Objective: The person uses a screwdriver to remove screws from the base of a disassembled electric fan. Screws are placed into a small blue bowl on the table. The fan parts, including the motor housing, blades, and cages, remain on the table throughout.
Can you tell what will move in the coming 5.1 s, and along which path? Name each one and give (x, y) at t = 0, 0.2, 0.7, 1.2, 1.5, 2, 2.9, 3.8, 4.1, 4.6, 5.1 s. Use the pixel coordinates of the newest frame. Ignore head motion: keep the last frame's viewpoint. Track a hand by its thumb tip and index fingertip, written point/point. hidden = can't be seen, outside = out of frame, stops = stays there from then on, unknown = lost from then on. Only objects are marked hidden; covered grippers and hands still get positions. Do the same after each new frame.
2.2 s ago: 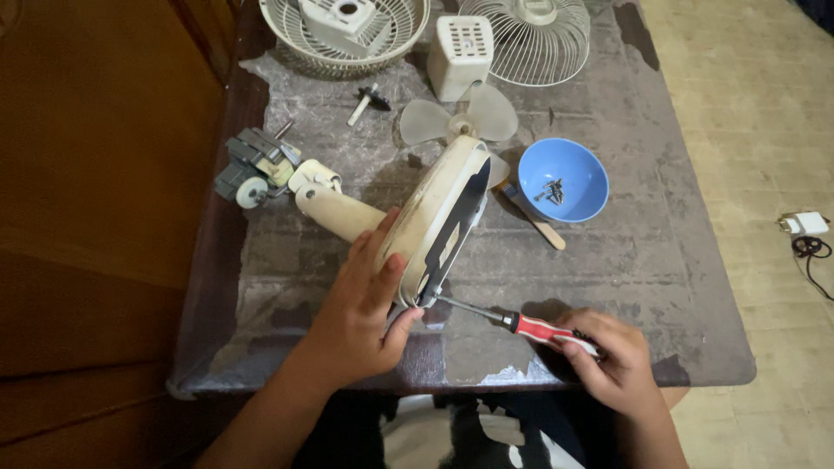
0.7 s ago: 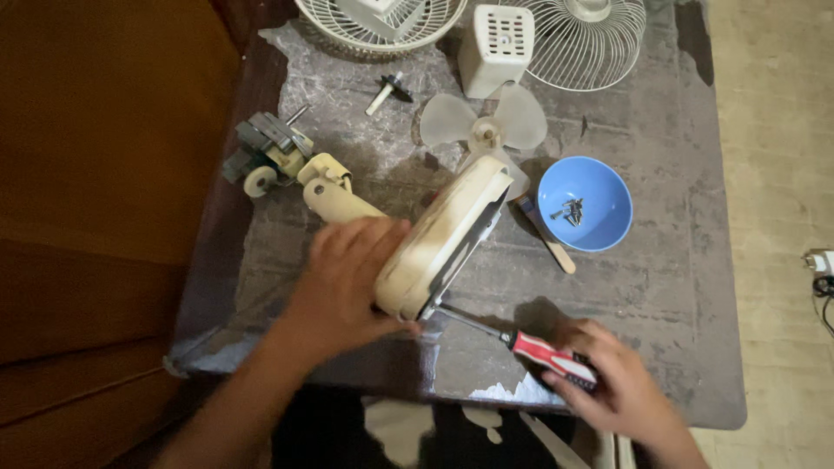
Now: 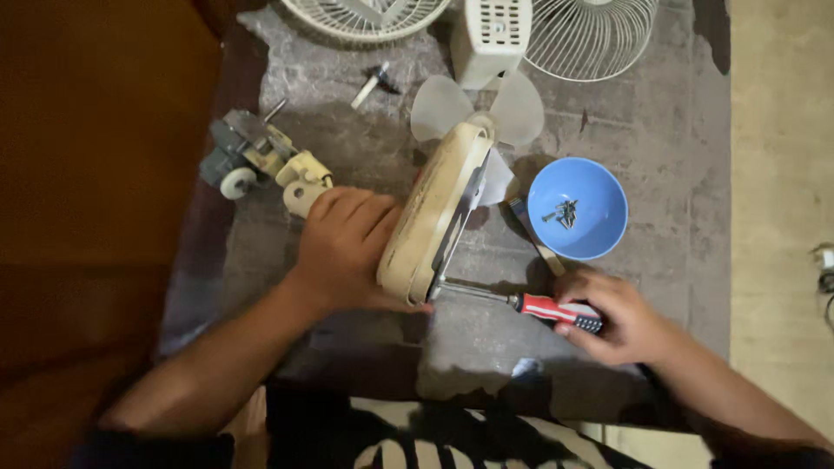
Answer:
left hand: (432, 311)/(401, 217) (435, 312)/(405, 215) (436, 319)/(413, 215) (426, 305)/(413, 224) (426, 308)/(405, 226) (424, 305)/(404, 228) (425, 307)/(404, 232) (429, 309)/(404, 236) (430, 304)/(411, 232) stops
right hand: (561, 330)/(562, 308) (553, 345)/(558, 315) (560, 344)/(571, 301) (564, 323)/(559, 298) (568, 342)/(572, 317) (568, 344)/(576, 310) (579, 331)/(579, 301) (572, 341)/(573, 308) (570, 338)/(572, 311) (575, 336)/(580, 305) (571, 343)/(578, 315)

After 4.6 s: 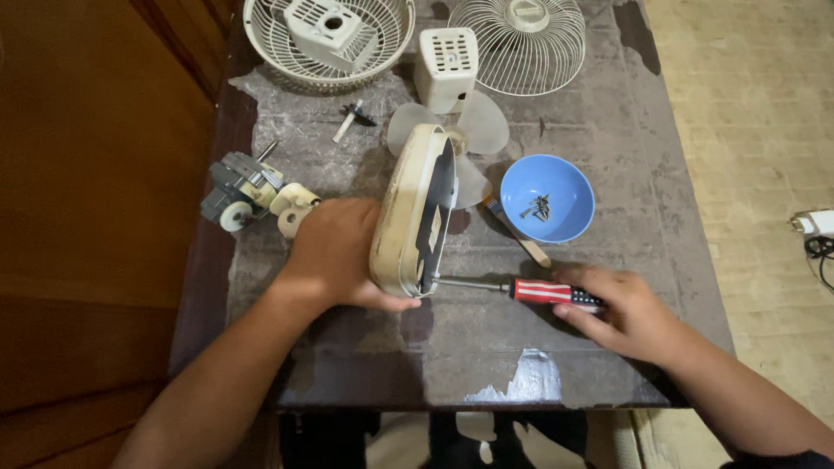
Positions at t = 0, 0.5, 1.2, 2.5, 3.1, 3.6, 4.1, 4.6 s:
left hand: (413, 303)/(385, 231) (414, 300)/(383, 230) (414, 299)/(380, 229) (410, 302)/(374, 231) (409, 303)/(374, 232) (408, 307)/(384, 189) (429, 299)/(431, 270) (429, 298)/(432, 268)
right hand: (561, 312)/(559, 281) (559, 320)/(559, 290) (552, 325)/(552, 292) (545, 324)/(540, 296) (548, 324)/(541, 288) (555, 318)/(551, 287) (565, 320)/(558, 286) (555, 329)/(550, 299)

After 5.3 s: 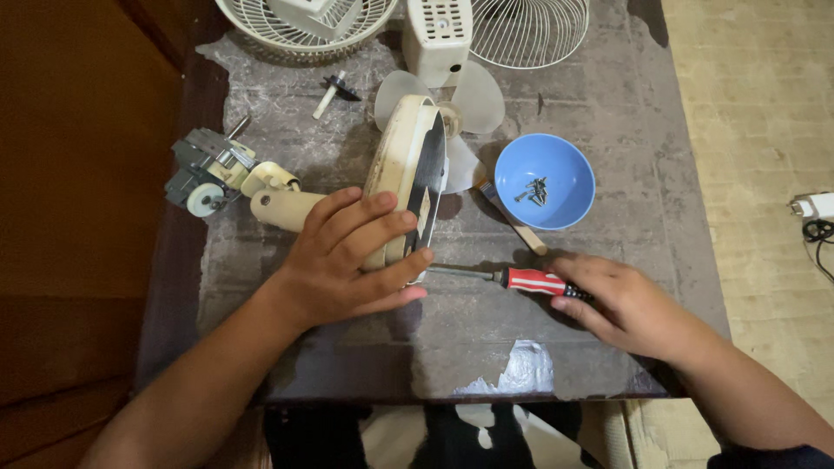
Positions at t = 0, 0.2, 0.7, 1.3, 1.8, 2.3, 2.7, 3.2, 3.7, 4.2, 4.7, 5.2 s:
left hand: (425, 292)/(427, 258) (427, 291)/(427, 256) (426, 290)/(428, 258) (427, 291)/(429, 257) (426, 292)/(429, 259) (425, 291)/(429, 260) (429, 291)/(429, 262) (432, 276)/(428, 259) (431, 277)/(426, 262) (431, 280)/(429, 262) (420, 281)/(428, 269) (419, 287)/(421, 271)
right hand: (556, 306)/(549, 267) (549, 319)/(546, 276) (551, 316)/(546, 274) (550, 306)/(546, 270) (554, 305)/(555, 269) (557, 307)/(555, 271) (557, 315)/(561, 275) (555, 309)/(558, 258) (562, 298)/(563, 262) (565, 285)/(560, 262) (552, 299)/(555, 268) (560, 304)/(558, 270)

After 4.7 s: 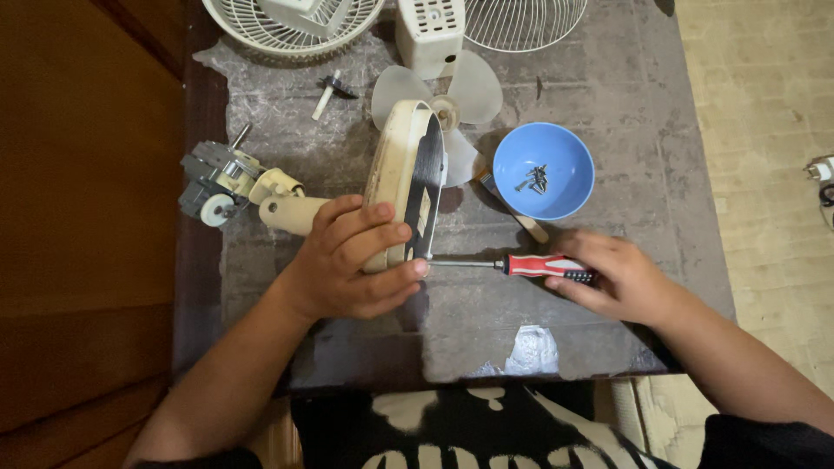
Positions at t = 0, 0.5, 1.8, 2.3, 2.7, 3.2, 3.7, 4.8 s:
left hand: (418, 278)/(422, 270) (417, 283)/(415, 272) (419, 284)/(403, 239) stops
right hand: (551, 286)/(553, 256) (558, 291)/(556, 259) (546, 286)/(540, 263) (546, 285)/(538, 258) (546, 293)/(546, 259) (552, 292)/(553, 261) (563, 286)/(560, 251) (567, 288)/(577, 254)

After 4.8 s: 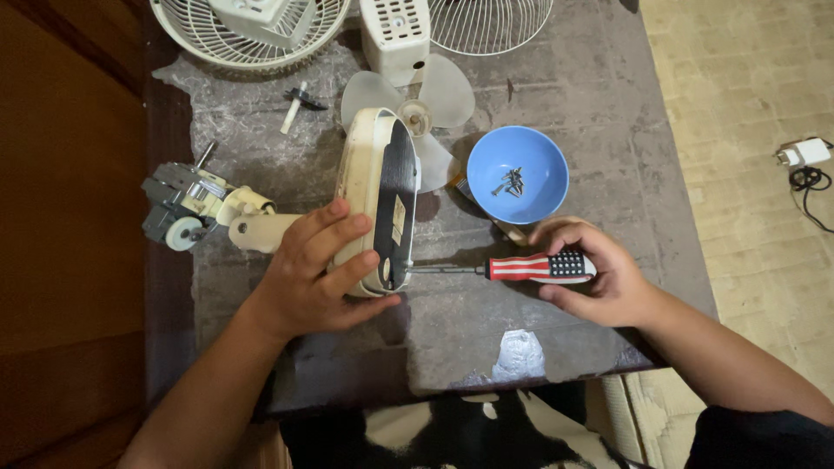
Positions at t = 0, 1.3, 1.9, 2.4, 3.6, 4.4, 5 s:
stars-and-stripes screwdriver: (506, 268) (651, 192) (638, 195) (648, 198) (570, 243) (579, 252) (582, 252)
left hand: (397, 296)/(375, 257) (402, 293)/(379, 256) (400, 292)/(382, 254) (404, 294)/(382, 255) (438, 376)/(462, 320) (444, 362)/(465, 303) (442, 362)/(465, 300)
right hand: (548, 292)/(556, 258) (710, 201)/(748, 180) (683, 207)/(729, 184) (708, 215)/(747, 188) (637, 242)/(641, 199) (658, 242)/(646, 208) (661, 242)/(655, 207)

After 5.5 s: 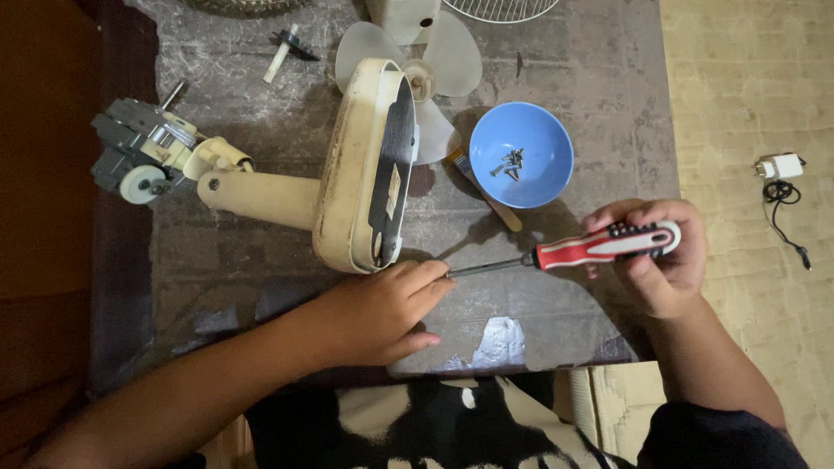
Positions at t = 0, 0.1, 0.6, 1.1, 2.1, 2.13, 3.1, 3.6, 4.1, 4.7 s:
stars-and-stripes screwdriver: (569, 251) (568, 256) (581, 241) (634, 222) (547, 249) (547, 249) (534, 268) stops
left hand: (432, 345)/(451, 281) (433, 349)/(447, 283) (437, 345)/(454, 283) (422, 330)/(430, 329) unknown
right hand: (637, 262)/(643, 215) (614, 275)/(632, 228) (640, 255)/(649, 212) (712, 239)/(719, 203) (615, 281)/(636, 232) (615, 281)/(637, 232) (603, 305)/(645, 254) (622, 323)/(639, 256) (609, 310)/(637, 260) (602, 302)/(628, 257)

